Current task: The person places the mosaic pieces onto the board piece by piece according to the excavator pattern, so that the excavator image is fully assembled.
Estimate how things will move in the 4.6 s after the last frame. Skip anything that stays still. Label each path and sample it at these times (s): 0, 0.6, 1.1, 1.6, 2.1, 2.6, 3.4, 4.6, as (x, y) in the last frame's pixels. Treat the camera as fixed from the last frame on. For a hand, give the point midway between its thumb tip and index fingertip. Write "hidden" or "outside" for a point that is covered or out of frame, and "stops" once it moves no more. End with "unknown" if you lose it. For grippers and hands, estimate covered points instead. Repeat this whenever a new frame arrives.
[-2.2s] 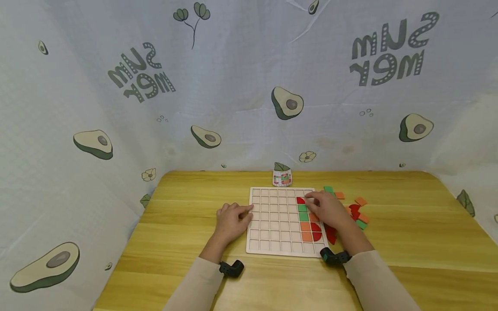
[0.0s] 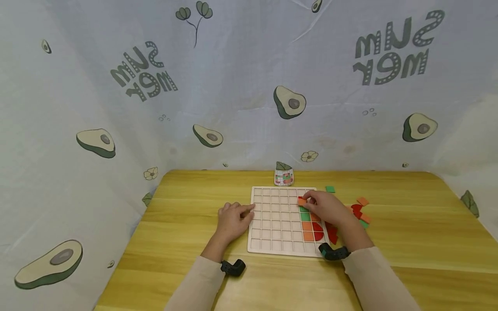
red quarter-circle tile: (356, 207) (356, 207) (356, 207) (356, 207) (355, 206) (350, 207) (322, 206) (294, 207)
right hand: (311, 204) (303, 200) (308, 197) (358, 206) (370, 209) (364, 210) (333, 210) (304, 209)

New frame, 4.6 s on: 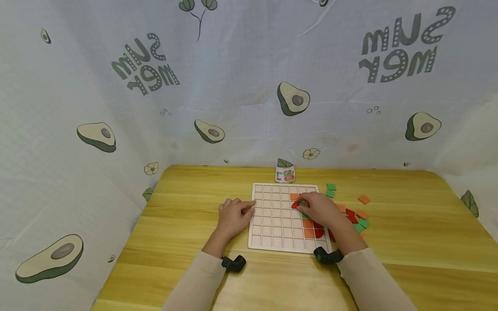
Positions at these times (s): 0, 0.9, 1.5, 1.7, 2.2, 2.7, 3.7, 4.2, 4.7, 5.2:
green square tile: (330, 194) (330, 194) (330, 194) (330, 194) (330, 194) (330, 193) (326, 196) (310, 207) (297, 213) (296, 213)
right hand: (306, 207) (306, 207) (309, 206) (304, 206) (308, 206) (339, 197) (338, 199) (317, 209) (308, 217) (307, 217)

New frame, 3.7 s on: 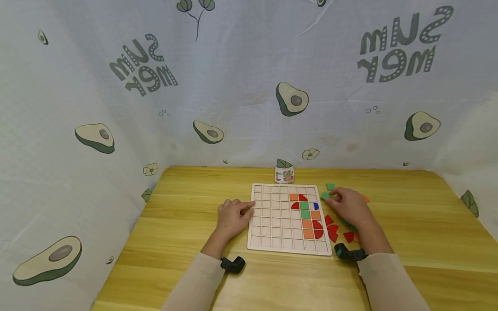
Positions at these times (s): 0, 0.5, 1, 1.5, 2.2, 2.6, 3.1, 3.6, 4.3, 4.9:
green square tile: (325, 196) (309, 207) (296, 214) stops
orange square tile: (340, 208) (340, 208) (340, 208) (340, 208) (341, 209) (341, 209) (340, 209) (338, 209) (315, 215) (298, 224)
right hand: (337, 199) (316, 209) (307, 217) (306, 217) (327, 209) (352, 209) (353, 212) (350, 214) (325, 219) (308, 228)

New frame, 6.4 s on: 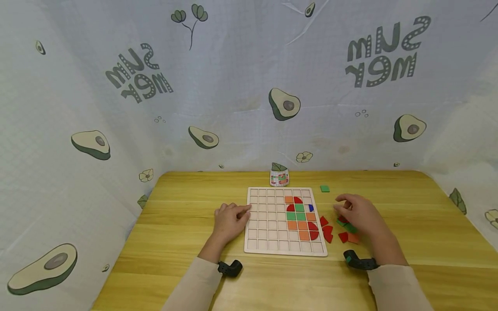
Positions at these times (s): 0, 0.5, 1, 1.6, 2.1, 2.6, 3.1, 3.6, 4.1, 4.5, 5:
orange square tile: (356, 199) (356, 199) (357, 200) (351, 199) (329, 202) (310, 213) (297, 227) (294, 235) stops
right hand: (345, 207) (369, 204) (371, 205) (363, 202) (342, 206) (321, 217) (309, 231) (306, 238) (305, 238) (306, 237) (334, 216)

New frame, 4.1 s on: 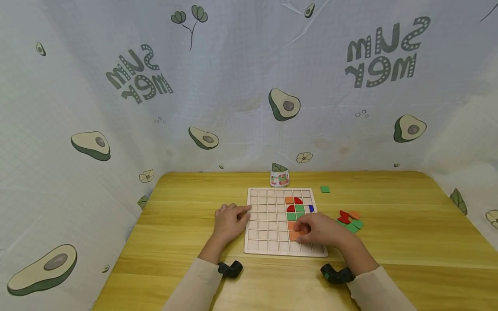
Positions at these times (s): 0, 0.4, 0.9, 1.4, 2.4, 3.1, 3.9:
red quarter-circle tile: (343, 219) (343, 219) (343, 219) (344, 219) (344, 220) (339, 218) (300, 209)
right hand: (305, 239) (306, 237) (335, 217) (351, 216) (357, 220) (353, 223) (312, 214)

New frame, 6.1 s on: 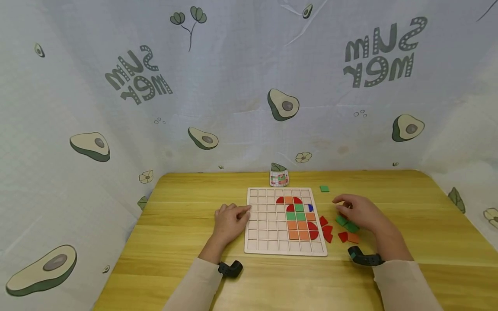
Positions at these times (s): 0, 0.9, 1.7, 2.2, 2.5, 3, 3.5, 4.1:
green square tile: (356, 223) (356, 223) (354, 223) (353, 221) (334, 214) (293, 211) (280, 207) (280, 207)
right hand: (346, 208) (368, 222) (365, 224) (363, 224) (344, 220) (303, 216) (290, 210) (293, 207)

